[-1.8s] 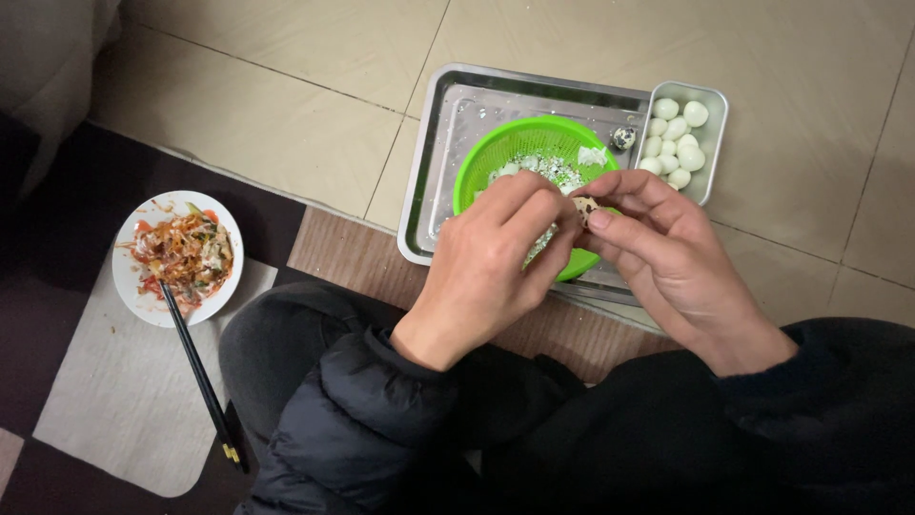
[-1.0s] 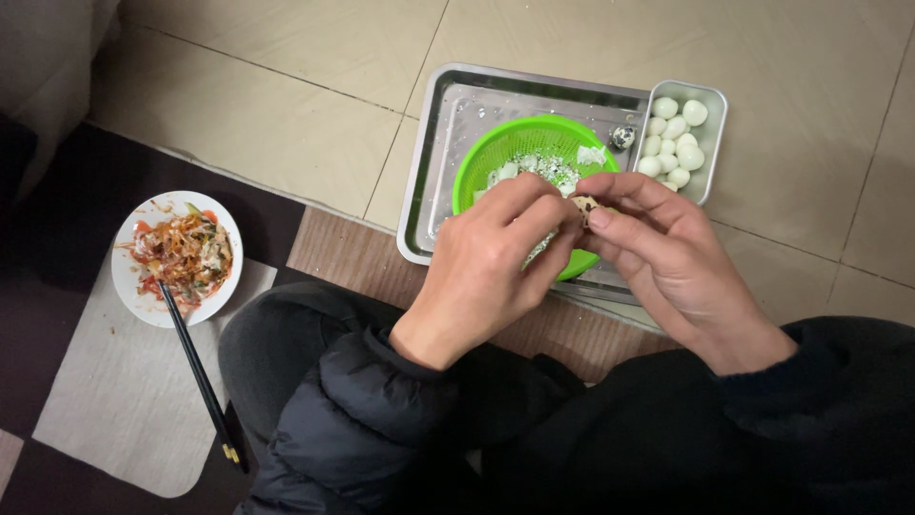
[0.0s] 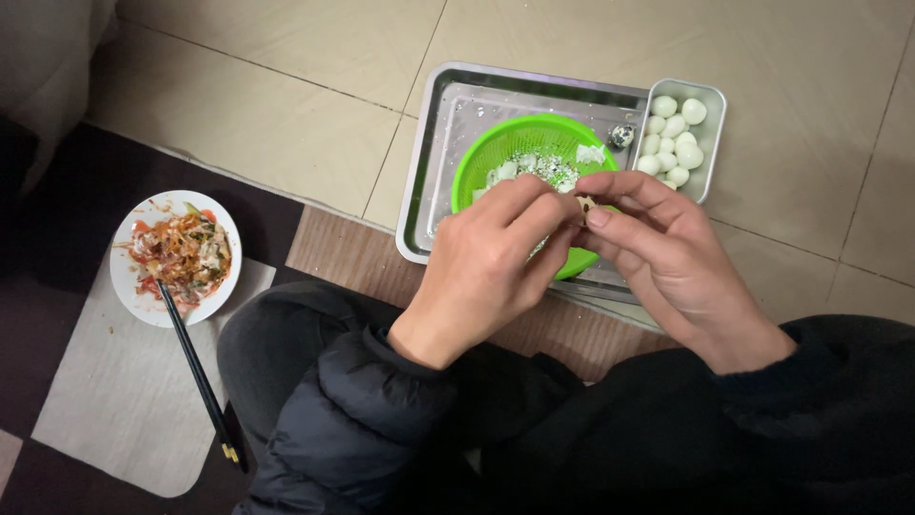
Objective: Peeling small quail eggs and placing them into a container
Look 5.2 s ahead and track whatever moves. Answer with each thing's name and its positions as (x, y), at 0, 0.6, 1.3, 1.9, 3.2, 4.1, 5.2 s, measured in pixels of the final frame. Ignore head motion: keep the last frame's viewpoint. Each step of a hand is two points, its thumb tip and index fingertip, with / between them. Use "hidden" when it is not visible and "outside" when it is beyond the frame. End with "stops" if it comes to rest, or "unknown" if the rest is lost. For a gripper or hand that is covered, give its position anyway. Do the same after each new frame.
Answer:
speckled quail egg: (585, 207) (581, 209) (588, 204) (642, 181) (652, 180) (651, 182) (663, 177)
left hand: (567, 230)/(570, 215) (565, 232)/(566, 221) (557, 231)/(568, 210) (499, 207)/(485, 219) (490, 313)/(485, 287) (486, 280)/(479, 280) (563, 314)/(563, 307)
right hand: (596, 218)/(578, 189) (596, 218)/(581, 190) (606, 211)/(589, 184) (659, 184)/(639, 156) (673, 182)/(651, 153) (670, 185)/(651, 159) (680, 177)/(667, 152)

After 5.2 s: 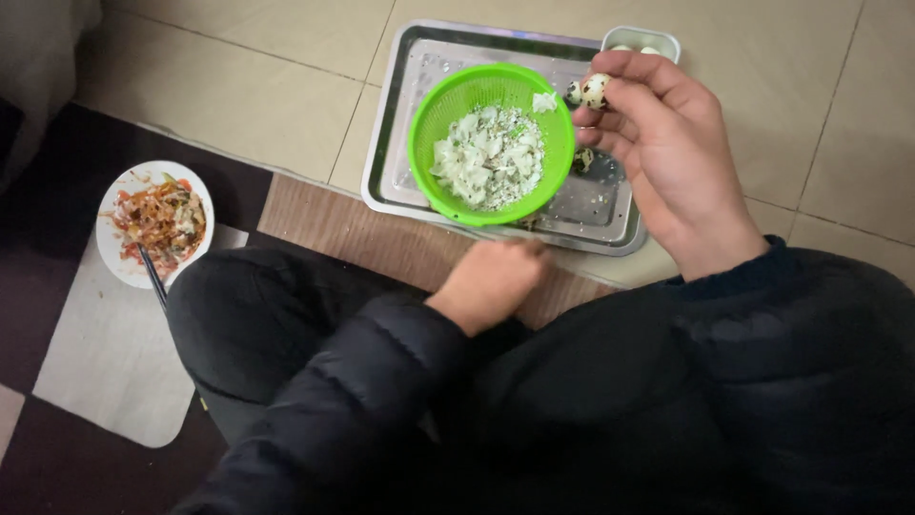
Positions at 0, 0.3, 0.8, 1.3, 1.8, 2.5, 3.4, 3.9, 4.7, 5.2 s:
speckled quail egg: (596, 92) (593, 91) (590, 93) (585, 99) (588, 100) (583, 107) (568, 113) (564, 114) (591, 107) (581, 105)
left hand: (532, 267)/(533, 262) (541, 270)/(532, 275) (510, 180)/(500, 171) (461, 256)/(456, 260) (485, 253)/(478, 260) (328, 158)/(325, 166) (342, 225)/(341, 229) (363, 230)/(352, 228) (439, 142)/(462, 120) (516, 222)/(515, 219)
right hand: (612, 90)/(598, 67) (608, 90)/(593, 69) (608, 90)/(594, 71) (600, 98)/(581, 75) (601, 97)/(585, 79) (598, 106)/(579, 86) (585, 110)/(567, 93) (580, 112)/(565, 94) (604, 105)/(589, 88) (599, 115)/(583, 85)

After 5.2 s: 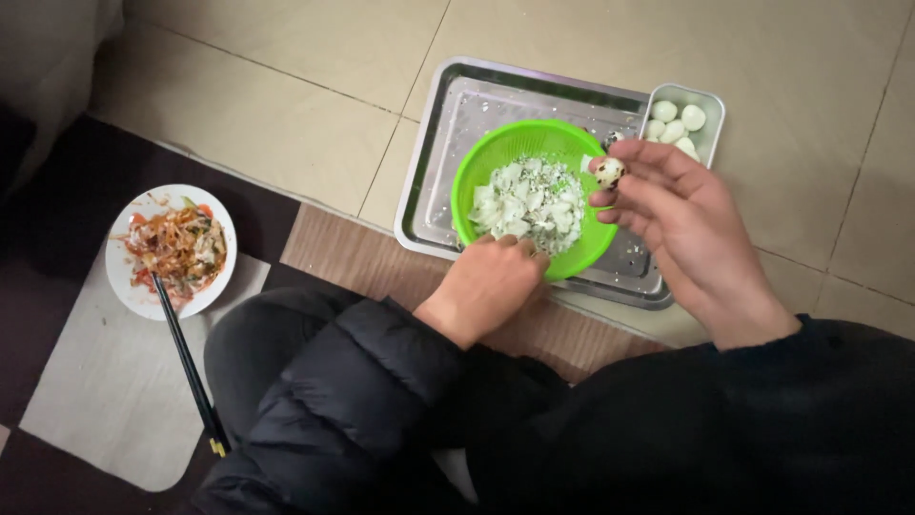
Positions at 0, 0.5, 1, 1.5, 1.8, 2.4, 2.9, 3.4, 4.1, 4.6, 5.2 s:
speckled quail egg: (609, 173) (586, 184) (580, 196) (577, 195) (580, 194) (580, 198) (580, 198) (582, 197) (586, 201) stops
left hand: (529, 270)/(527, 265) (556, 207)/(565, 188) (561, 219)/(566, 199) (559, 213)/(573, 177) (559, 212)/(567, 197) (565, 217)/(575, 186) (565, 216)/(574, 186) (566, 216)/(565, 197) (573, 216)/(585, 176) (570, 217)/(570, 195) (570, 214)/(582, 181)
right hand: (627, 187)/(612, 154) (596, 207)/(583, 168) (586, 217)/(571, 181) (594, 211)/(578, 175) (593, 210)/(571, 179) (594, 205)/(565, 183) (598, 202)/(568, 178) (598, 198)/(568, 180) stops

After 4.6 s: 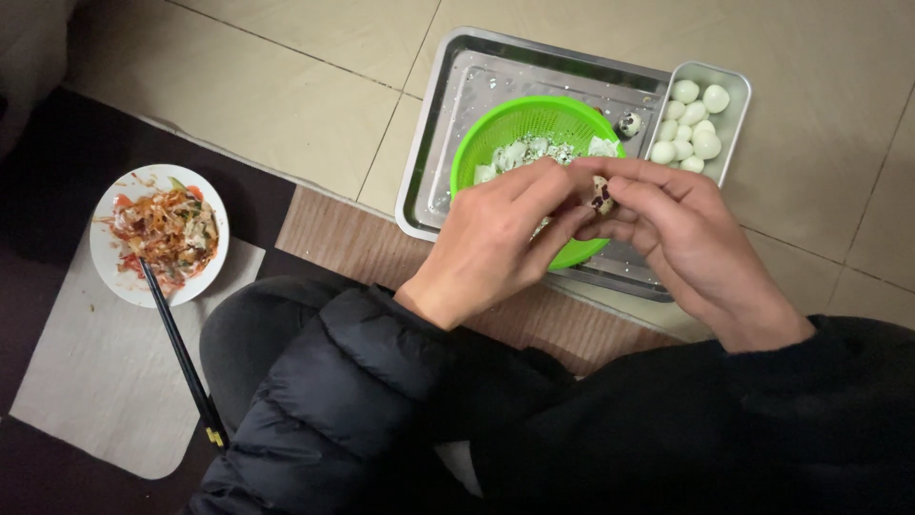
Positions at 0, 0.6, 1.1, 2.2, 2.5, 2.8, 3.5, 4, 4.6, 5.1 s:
left hand: (580, 212)/(582, 190) (580, 209)/(596, 174) (579, 205)/(596, 167) (579, 209)/(593, 176) (581, 218)/(578, 201) (577, 208)/(590, 177) (577, 216)/(586, 193) (573, 206)/(579, 189) (565, 198)/(574, 177) (560, 198)/(564, 187)

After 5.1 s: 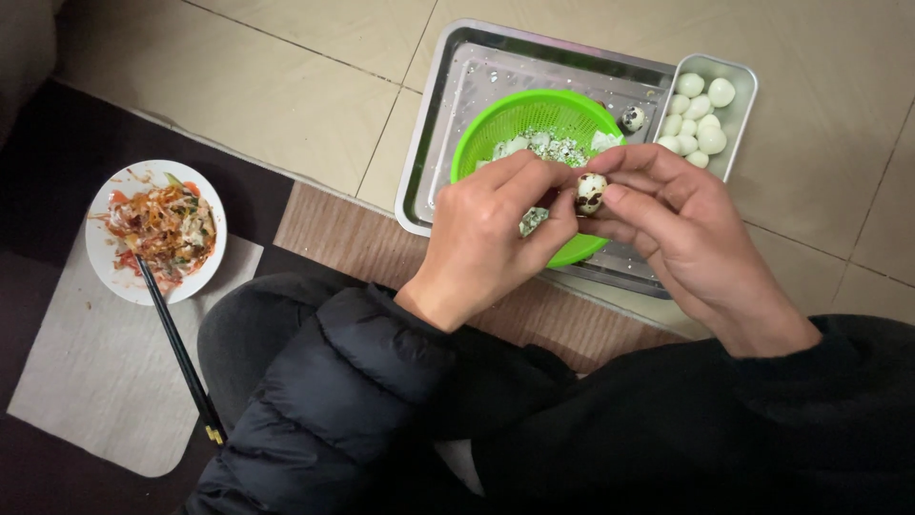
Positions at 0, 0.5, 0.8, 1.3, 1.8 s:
left hand: (564, 198)/(568, 186) (562, 196)/(562, 190) (566, 199)/(577, 181) (560, 193)/(568, 177) (558, 198)/(550, 201)

